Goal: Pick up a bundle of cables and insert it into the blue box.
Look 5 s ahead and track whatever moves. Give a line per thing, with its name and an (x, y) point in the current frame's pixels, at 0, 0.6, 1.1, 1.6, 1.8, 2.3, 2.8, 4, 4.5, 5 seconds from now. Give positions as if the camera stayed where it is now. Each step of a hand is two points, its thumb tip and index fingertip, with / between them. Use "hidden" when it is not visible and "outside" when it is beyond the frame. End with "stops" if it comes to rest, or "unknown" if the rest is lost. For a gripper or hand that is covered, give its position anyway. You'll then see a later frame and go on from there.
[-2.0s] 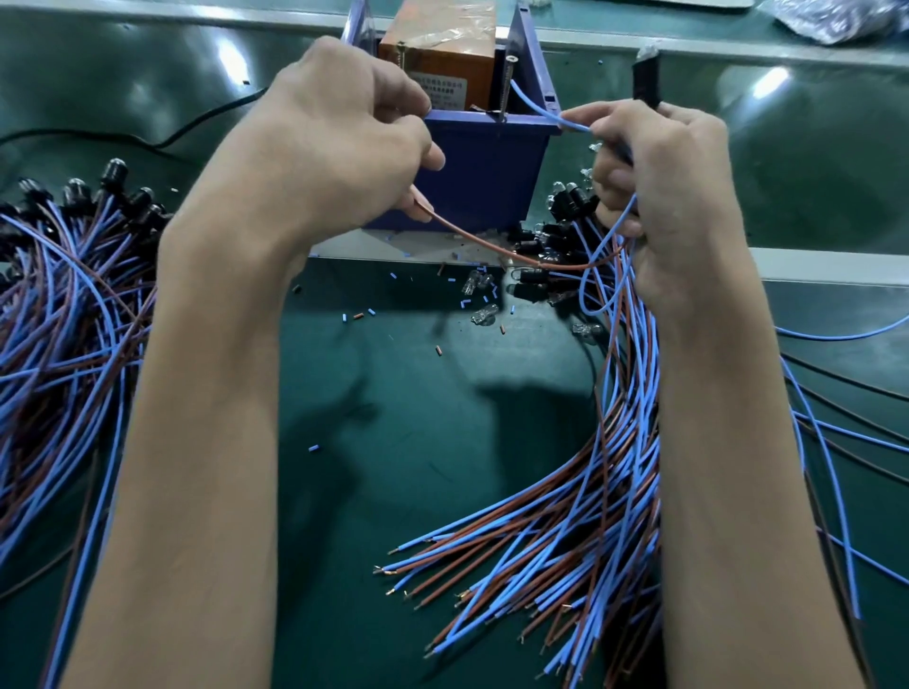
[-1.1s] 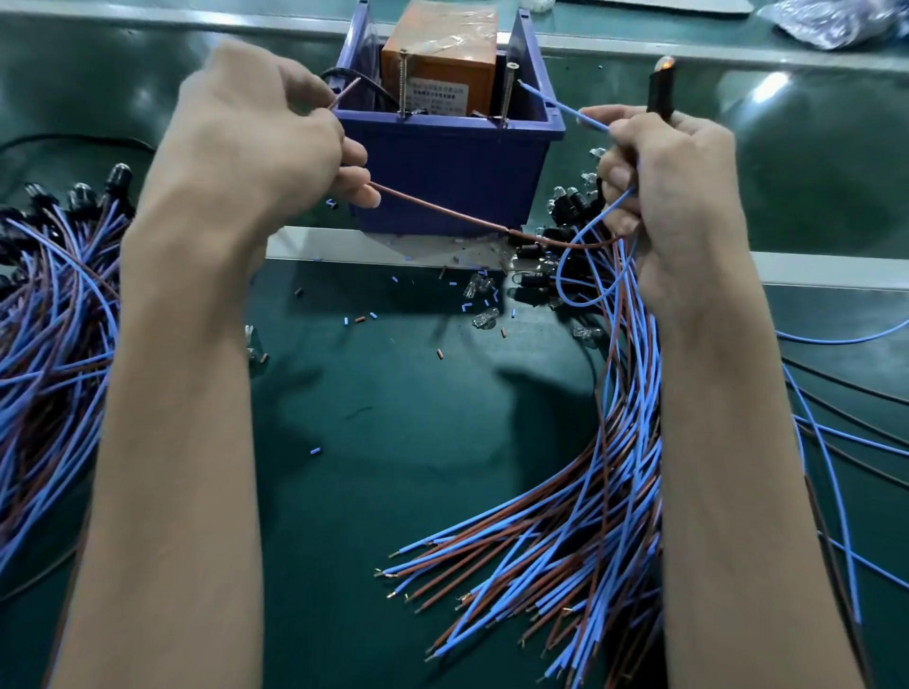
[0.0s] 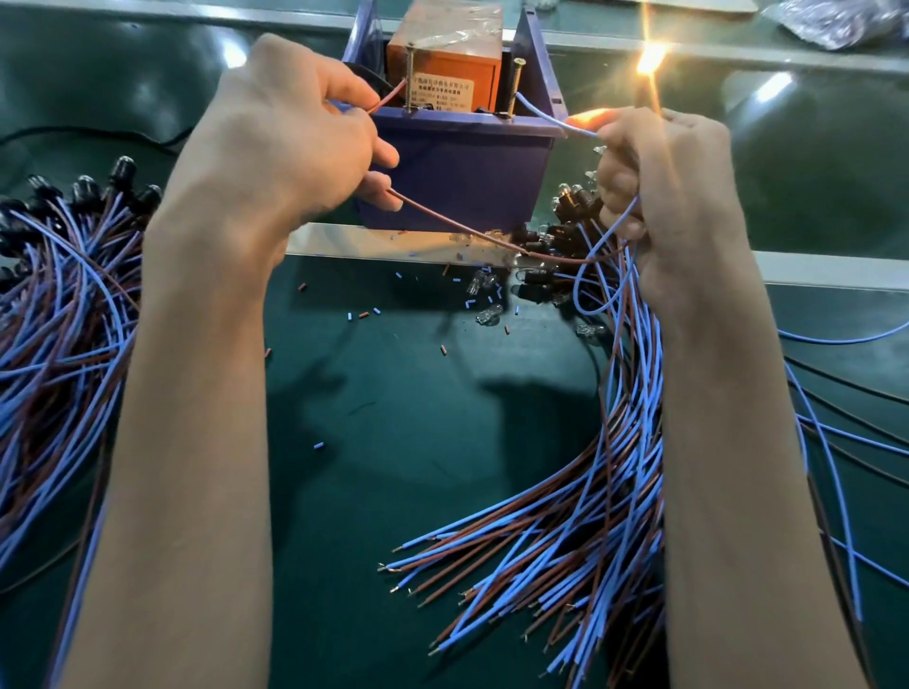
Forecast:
blue and brown cable with bulb socket: (585, 260) (589, 341) (601, 263) (649, 341) (662, 354) (643, 370) stops
blue and brown cable with bulb socket: hidden hidden hidden hidden hidden hidden hidden (514, 136) (527, 196) (539, 248)
bundle of blue and brown cables: (64, 345) (64, 345) (64, 345) (64, 345) (64, 345) (12, 376) (59, 375) (89, 359) stops
left hand: (341, 119)/(374, 82) (431, 180)/(430, 78) (610, 298)/(561, 322) (647, 403)/(597, 375) (426, 191)/(382, 187) (228, 234)/(172, 218) (274, 244)/(265, 209) (570, 184)/(508, 244) unknown
right hand: (600, 139)/(575, 135) (581, 144)/(559, 180) (686, 76)/(645, 132) (611, 225)/(632, 237) (629, 201)/(666, 194) (632, 167)/(651, 198) (635, 161)/(648, 196) (574, 57)/(577, 67) unknown

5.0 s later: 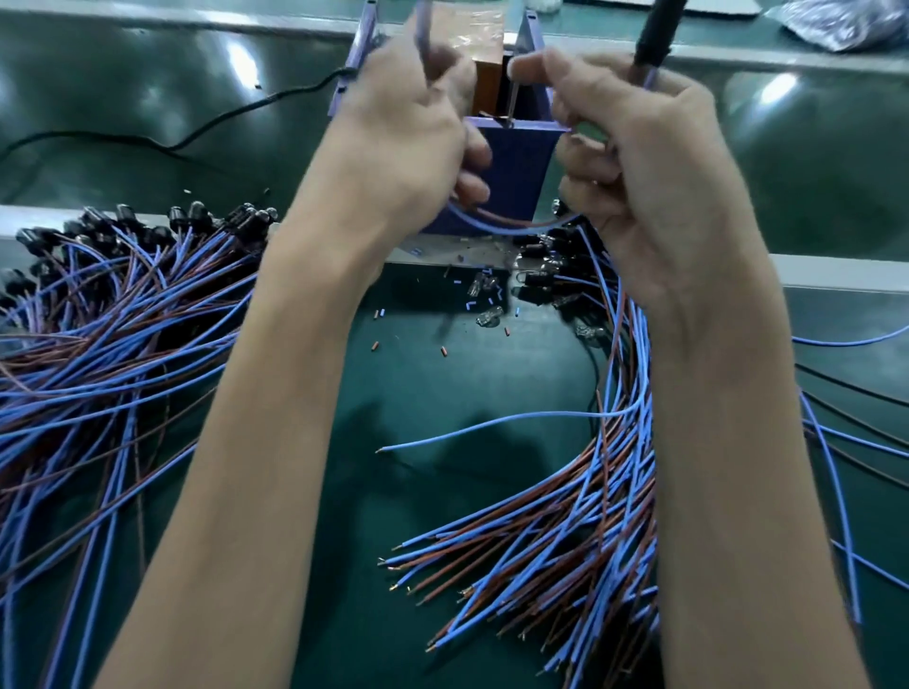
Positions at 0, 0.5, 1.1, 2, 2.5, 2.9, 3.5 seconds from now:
blue and brown cable with bulb socket: (538, 251) (548, 297) (551, 306) (565, 281) (552, 268) (557, 257) (555, 282)

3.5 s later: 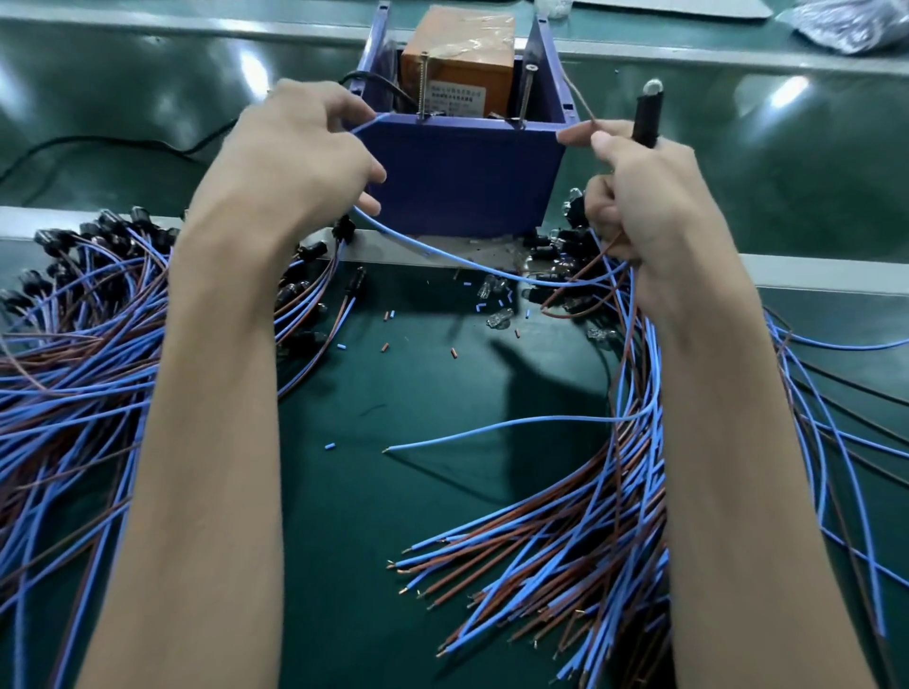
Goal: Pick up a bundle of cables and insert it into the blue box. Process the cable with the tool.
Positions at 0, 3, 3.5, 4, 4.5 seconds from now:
blue and brown cable with bulb socket: (568, 284) hidden (568, 251) (613, 358) (612, 384)

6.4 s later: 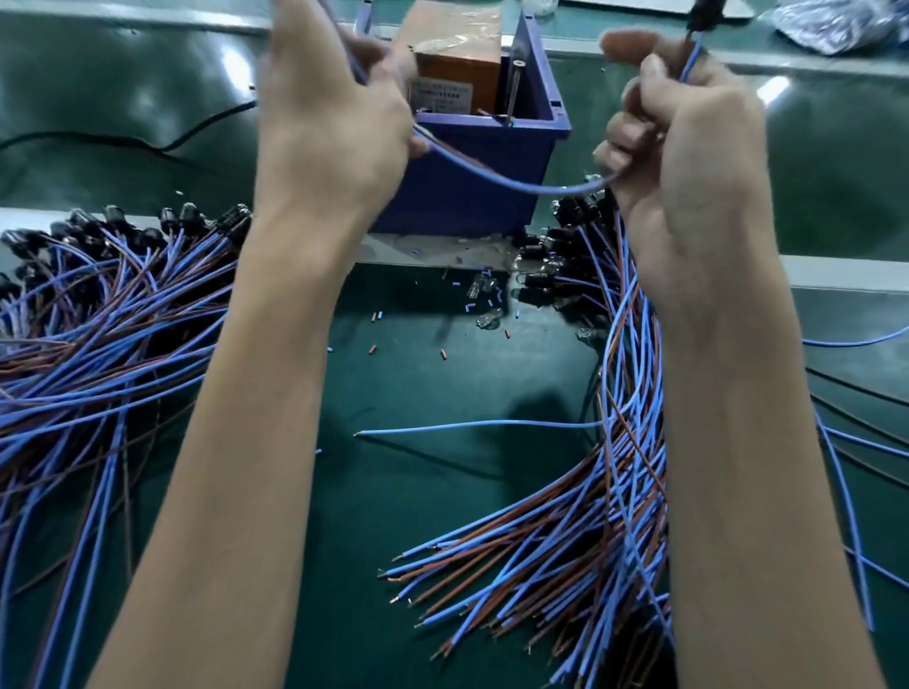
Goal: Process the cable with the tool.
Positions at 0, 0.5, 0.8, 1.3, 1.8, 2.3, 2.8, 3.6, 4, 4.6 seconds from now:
blue and brown cable with bulb socket: (518, 185) (553, 305) (544, 303) (560, 256) (558, 269) (560, 277) (571, 283) (573, 286) (554, 329) (517, 267)
left hand: (404, 45)/(389, 51) (525, 154)/(526, 203) (515, 142)/(528, 140) (385, 92)/(406, 66) (376, 154)/(397, 143) (378, 154)/(402, 144) (396, 158)/(427, 151) (400, 156)/(435, 159) (432, 187)/(439, 196) (554, 218)/(503, 73)
right hand: (631, 84)/(598, 55) (524, 123)/(527, 131) (524, 120)/(534, 134) (594, 128)/(583, 101) (583, 145)/(558, 137) (560, 136)/(535, 148) (557, 147)/(537, 156) (548, 152)/(534, 167) (519, 207)/(514, 224) (633, 36)/(539, 158)

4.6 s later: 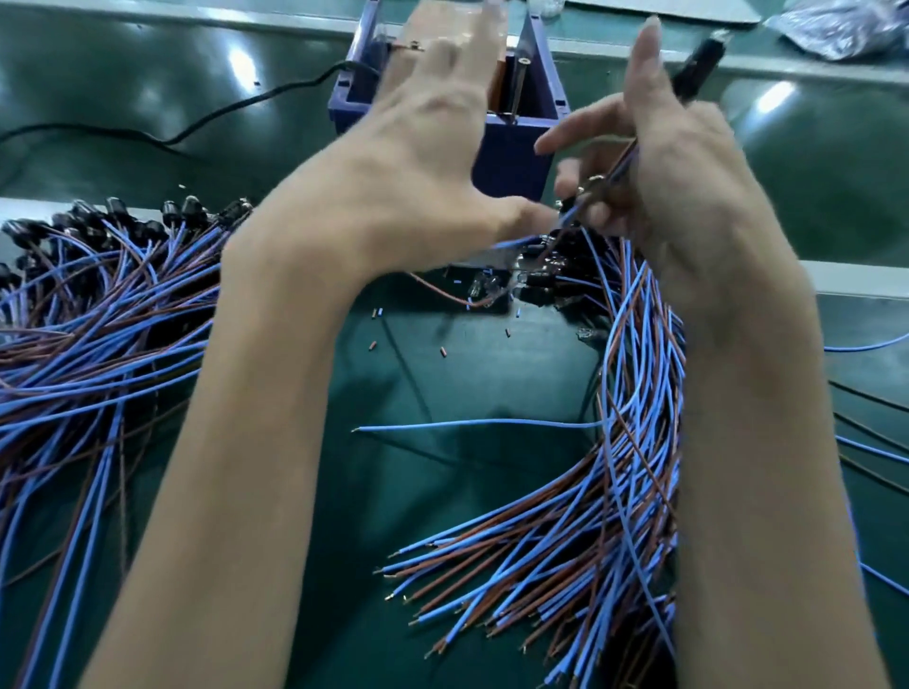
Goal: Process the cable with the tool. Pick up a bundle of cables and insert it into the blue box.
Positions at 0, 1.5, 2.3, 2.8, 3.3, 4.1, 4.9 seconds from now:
blue and brown cable with bulb socket: (518, 263) (583, 385) stops
blue and brown cable with bulb socket: hidden (331, 291) (414, 268) (501, 91) (519, 229) (545, 280) (556, 260)
blue and brown cable with bulb socket: hidden (302, 307) (306, 373) stops
left hand: (556, 214)/(508, 69) (426, 259)/(407, 248) (526, 174)/(494, 174) unknown
right hand: (639, 32)/(543, 154) (495, 160)/(507, 217) (519, 107)/(498, 148) (713, 26)/(687, 57) (605, 78)/(584, 81) (563, 91)/(561, 109) (571, 151)/(542, 153)

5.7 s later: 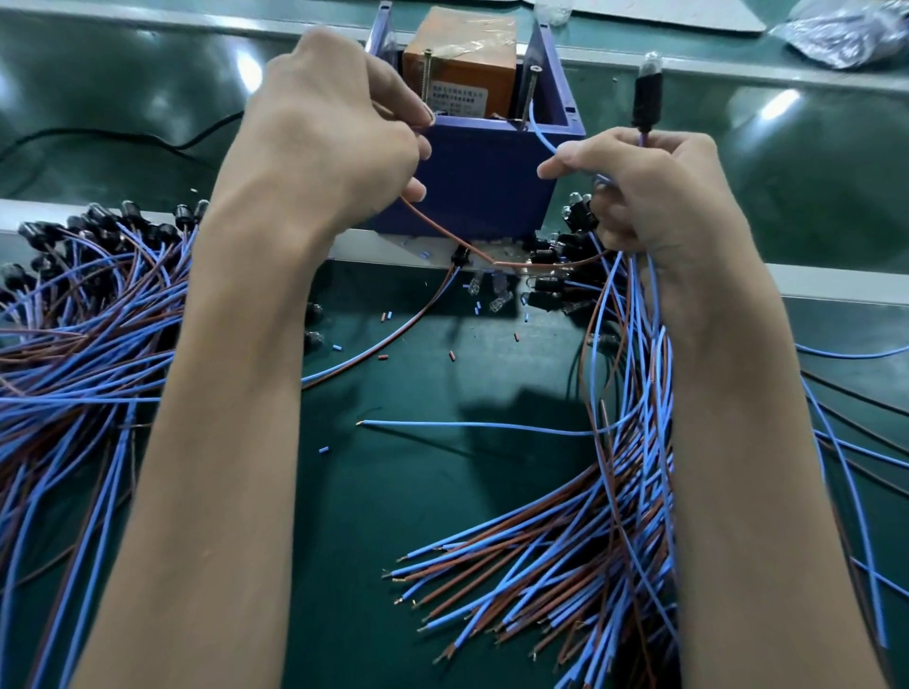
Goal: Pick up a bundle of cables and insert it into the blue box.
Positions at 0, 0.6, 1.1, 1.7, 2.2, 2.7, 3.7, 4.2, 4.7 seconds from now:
blue and brown cable with bulb socket: (561, 264) (560, 268) (530, 325) (521, 247) (593, 340) (642, 385) hidden hidden hidden
blue and brown cable with bulb socket: (320, 378) (320, 378) (320, 378) (320, 378) (320, 378) (320, 378) (372, 345) (438, 303) (532, 93)
left hand: (385, 141)/(442, 119) (390, 135)/(460, 117) (463, 177)/(488, 174) (570, 275)/(504, 296) (599, 386)/(570, 394) (403, 326)/(358, 316) (460, 259)/(453, 274) (527, 182)/(502, 204) unknown
right hand: (558, 155)/(548, 176) (553, 154)/(550, 175) (586, 120)/(533, 181) (660, 93)/(644, 106) (690, 142)/(682, 130) (624, 206)/(661, 191) (499, 186)/(515, 239) (523, 144)/(515, 183) (706, 72)/(691, 94)

